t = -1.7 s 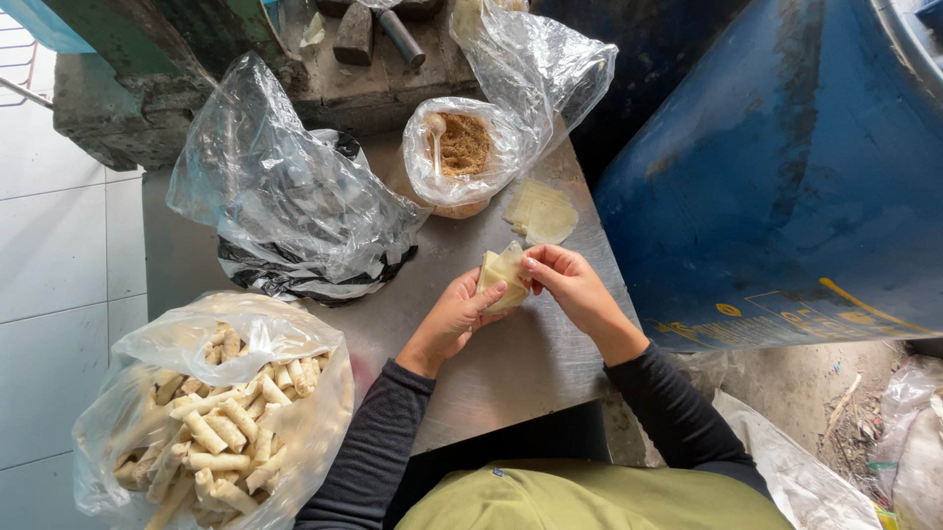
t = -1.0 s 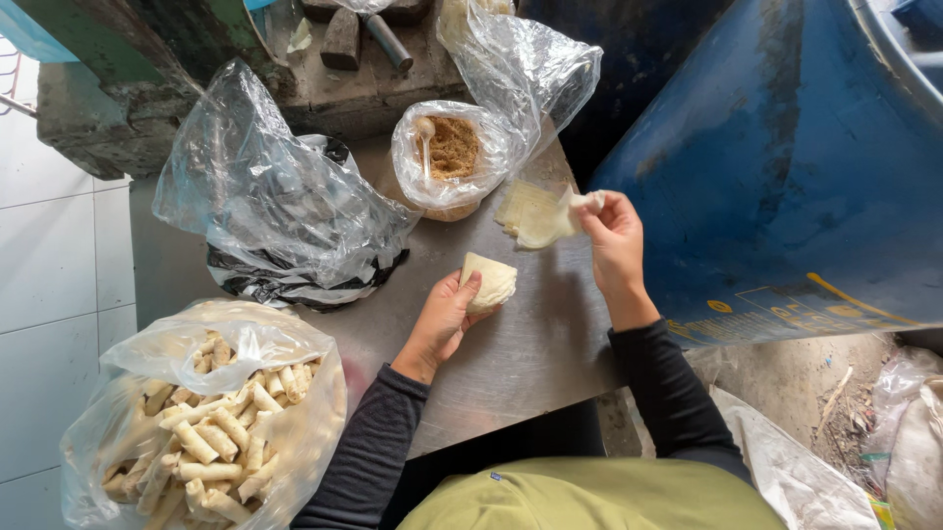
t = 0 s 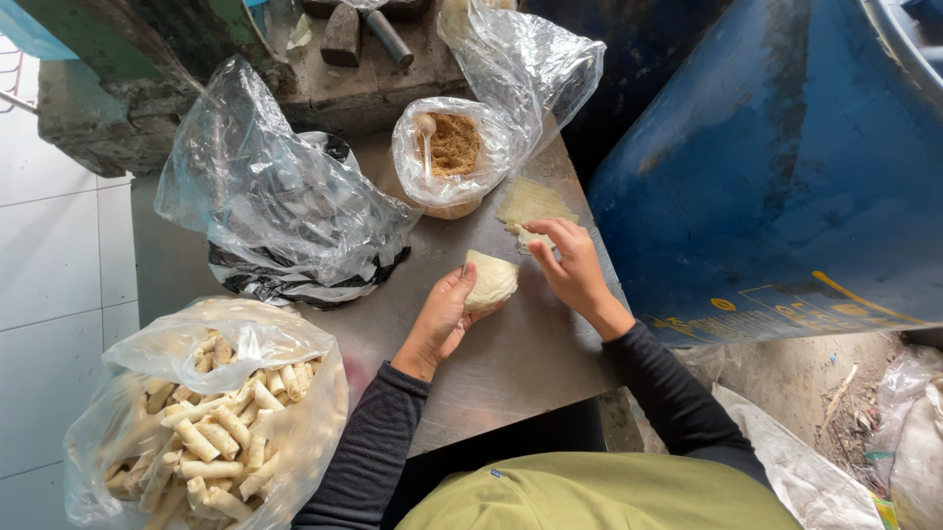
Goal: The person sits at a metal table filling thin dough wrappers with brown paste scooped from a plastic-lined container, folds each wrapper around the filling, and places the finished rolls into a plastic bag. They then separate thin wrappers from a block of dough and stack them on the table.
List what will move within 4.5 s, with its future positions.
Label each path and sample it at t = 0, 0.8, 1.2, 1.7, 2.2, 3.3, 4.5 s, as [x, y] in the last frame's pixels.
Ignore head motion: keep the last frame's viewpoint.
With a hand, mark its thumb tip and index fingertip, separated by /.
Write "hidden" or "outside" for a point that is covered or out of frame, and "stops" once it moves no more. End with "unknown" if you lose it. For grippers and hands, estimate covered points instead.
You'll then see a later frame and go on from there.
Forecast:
thin dough wrapper: hidden hidden hidden [505, 261] [541, 243] [548, 228] hidden
left hand: [467, 263]/[495, 269] [500, 289]/[514, 286] [502, 290]/[499, 278] [498, 281]/[500, 264] [492, 279]/[501, 277] [512, 312]/[520, 285] [496, 283]/[512, 285]
right hand: [520, 249]/[523, 232] [505, 289]/[503, 286] [495, 295]/[495, 288] [526, 248]/[521, 250] [559, 232]/[553, 234] [516, 295]/[507, 285] [564, 249]/[547, 238]

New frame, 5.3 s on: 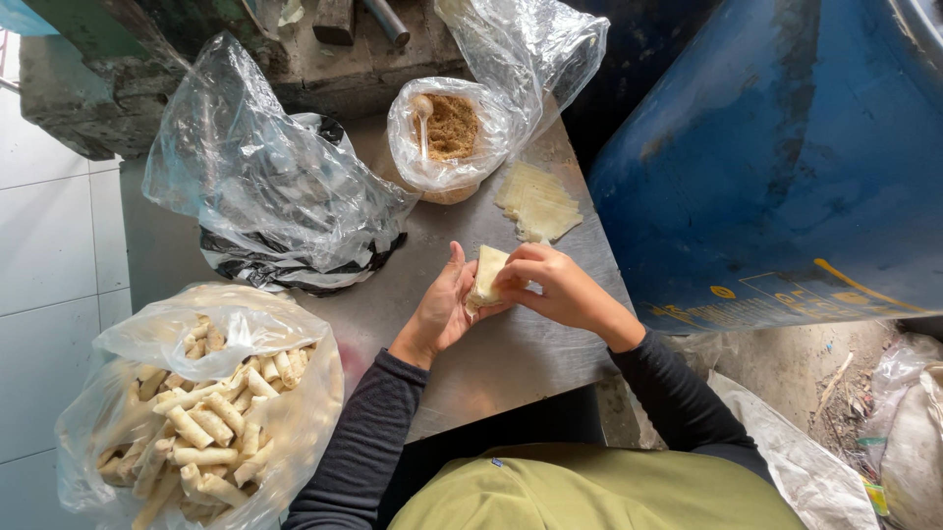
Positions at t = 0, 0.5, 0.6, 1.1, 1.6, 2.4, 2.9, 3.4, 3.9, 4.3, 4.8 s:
thin dough wrapper: hidden hidden [508, 266] [543, 230] [547, 230] [547, 230] [547, 230] [547, 230] hidden hidden hidden
thin dough wrapper: hidden hidden hidden hidden hidden hidden hidden [501, 279] [559, 242] stops
left hand: [452, 243]/[509, 259] [494, 278]/[510, 273] [494, 278]/[509, 274] [486, 270]/[500, 269] [459, 252]/[504, 264] [470, 260]/[506, 271] [511, 301]/[516, 281] [504, 289]/[513, 278] [494, 273]/[511, 282] [487, 265]/[506, 268] [474, 255]/[507, 265]
right hand: [508, 294]/[500, 280] [504, 283]/[502, 276] [521, 262]/[514, 258] [560, 245]/[547, 236] [527, 278]/[529, 250] [505, 301]/[503, 293] [507, 290]/[505, 289] [507, 275]/[504, 277] [569, 229]/[563, 223] [565, 248]/[557, 241] [536, 270]/[542, 246]

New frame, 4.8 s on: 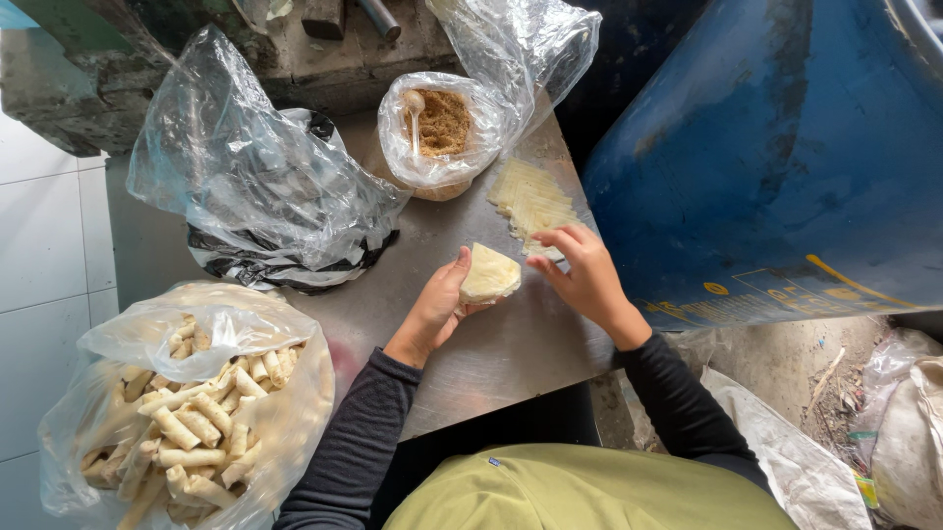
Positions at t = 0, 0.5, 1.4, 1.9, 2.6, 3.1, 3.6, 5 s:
stack of thin dough wrappers: [491, 274] [495, 282] [498, 289] [502, 291] [494, 277] stops
thin dough wrapper: hidden hidden hidden [511, 274] [551, 242] [547, 242] [553, 235] [553, 235]
left hand: [463, 250]/[498, 260] [492, 277]/[515, 277] [502, 289]/[515, 284] [501, 283]/[515, 283] [491, 271]/[505, 269] [486, 267]/[503, 267] [496, 275]/[515, 274] [504, 280]/[509, 261]
right hand: [526, 265]/[532, 241] [507, 286]/[501, 283] [513, 287]/[510, 283] [525, 269]/[522, 273] [570, 252]/[556, 248] [555, 265]/[548, 247] [513, 279]/[512, 274] [531, 270]/[527, 269]

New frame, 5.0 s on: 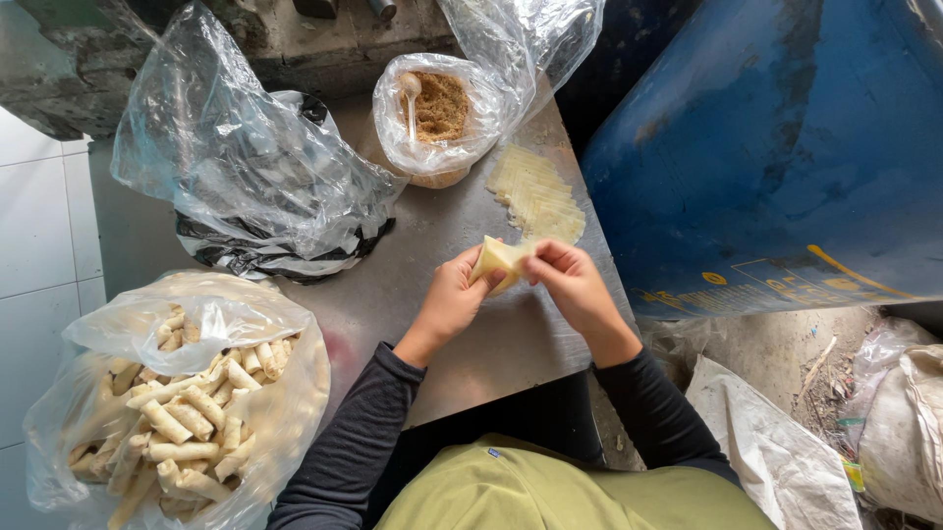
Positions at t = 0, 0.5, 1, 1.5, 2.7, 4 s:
thin dough wrapper: [511, 258] [561, 232] [560, 229] [560, 233] [560, 233] hidden
left hand: [504, 269]/[509, 249] [487, 255]/[502, 256] [475, 242]/[509, 253] [478, 249]/[518, 262] [512, 275]/[527, 274] [501, 274]/[525, 257]
right hand: [532, 259]/[527, 257] [574, 242]/[559, 234] [557, 256]/[554, 244] [515, 284]/[509, 279] [519, 286]/[517, 282] [519, 304]/[519, 279]

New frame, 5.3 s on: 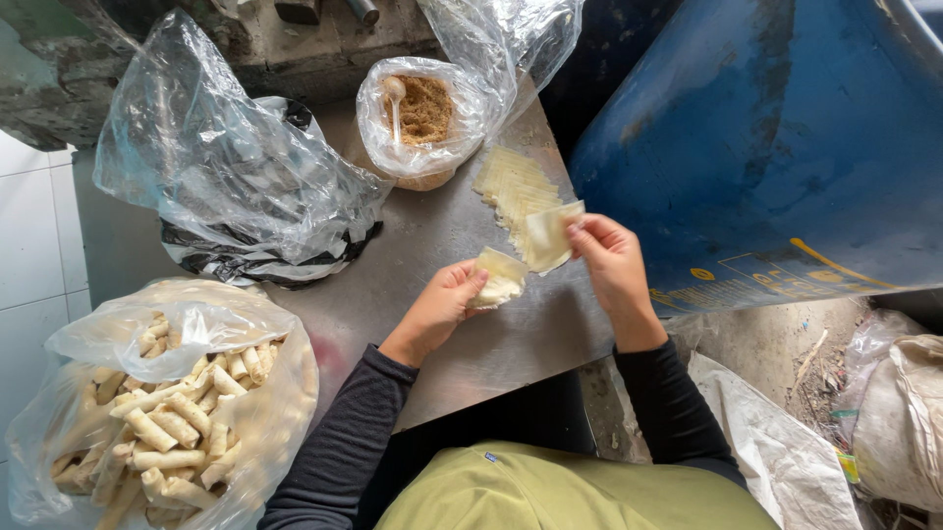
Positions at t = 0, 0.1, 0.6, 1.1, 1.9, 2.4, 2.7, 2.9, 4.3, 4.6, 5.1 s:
stack of thin dough wrappers: [498, 278] [492, 274] [491, 269] [494, 273] [503, 292] [494, 273] [497, 273] [493, 275] [481, 253] [475, 249] [487, 262]
thin dough wrapper: [551, 236] [576, 213] [557, 248] [554, 247] hidden hidden hidden hidden hidden hidden hidden
thin dough wrapper: hidden hidden hidden hidden [527, 271] [556, 256] [557, 257] [541, 249] stops
left hand: [486, 269]/[507, 268] [478, 263]/[499, 261] [479, 257]/[499, 251] [460, 244]/[504, 254] [500, 281]/[516, 272] [486, 267]/[499, 251] [482, 260]/[502, 251] [461, 247]/[500, 251] [484, 281]/[492, 235] [480, 262]/[493, 248] [478, 260]/[495, 253]
right hand: [568, 229]/[561, 226] [577, 227]/[572, 220] [562, 266]/[550, 257] [539, 283]/[543, 257] [547, 257]/[540, 254] [571, 269]/[556, 266] [565, 275]/[555, 269] [538, 297]/[538, 268] [490, 272]/[487, 269] [481, 275]/[487, 262] [582, 210]/[577, 207]

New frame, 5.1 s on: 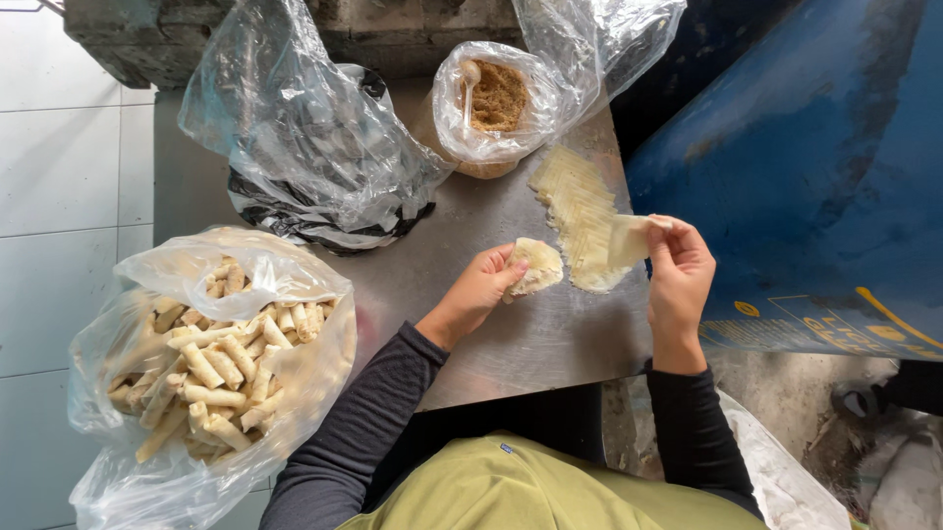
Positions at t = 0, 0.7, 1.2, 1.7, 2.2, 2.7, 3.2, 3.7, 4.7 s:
stack of thin dough wrappers: [536, 265] [539, 264] [544, 287] [561, 287] [556, 277] [559, 278] [563, 280] [562, 281] [564, 295]
thin dough wrapper: [629, 240] [610, 264] [612, 259] hidden hidden hidden hidden hidden hidden
thin dough wrapper: hidden hidden hidden [596, 263] [662, 254] [613, 284] [640, 292] [637, 288] [590, 302]
left hand: [528, 261]/[546, 258] [533, 258]/[550, 255] [532, 254]/[561, 276] [551, 289]/[576, 271] [546, 275]/[568, 257] [551, 273]/[571, 259] [552, 273]/[571, 260] [552, 274]/[572, 262] [572, 308]/[583, 276]
right hand: [648, 228]/[643, 224] [610, 288]/[597, 274] [561, 306]/[558, 284] [623, 261]/[605, 250] [674, 257]/[665, 248] [630, 293]/[632, 286] [645, 298]/[631, 270] [644, 285]/[623, 267] [592, 325]/[592, 299]

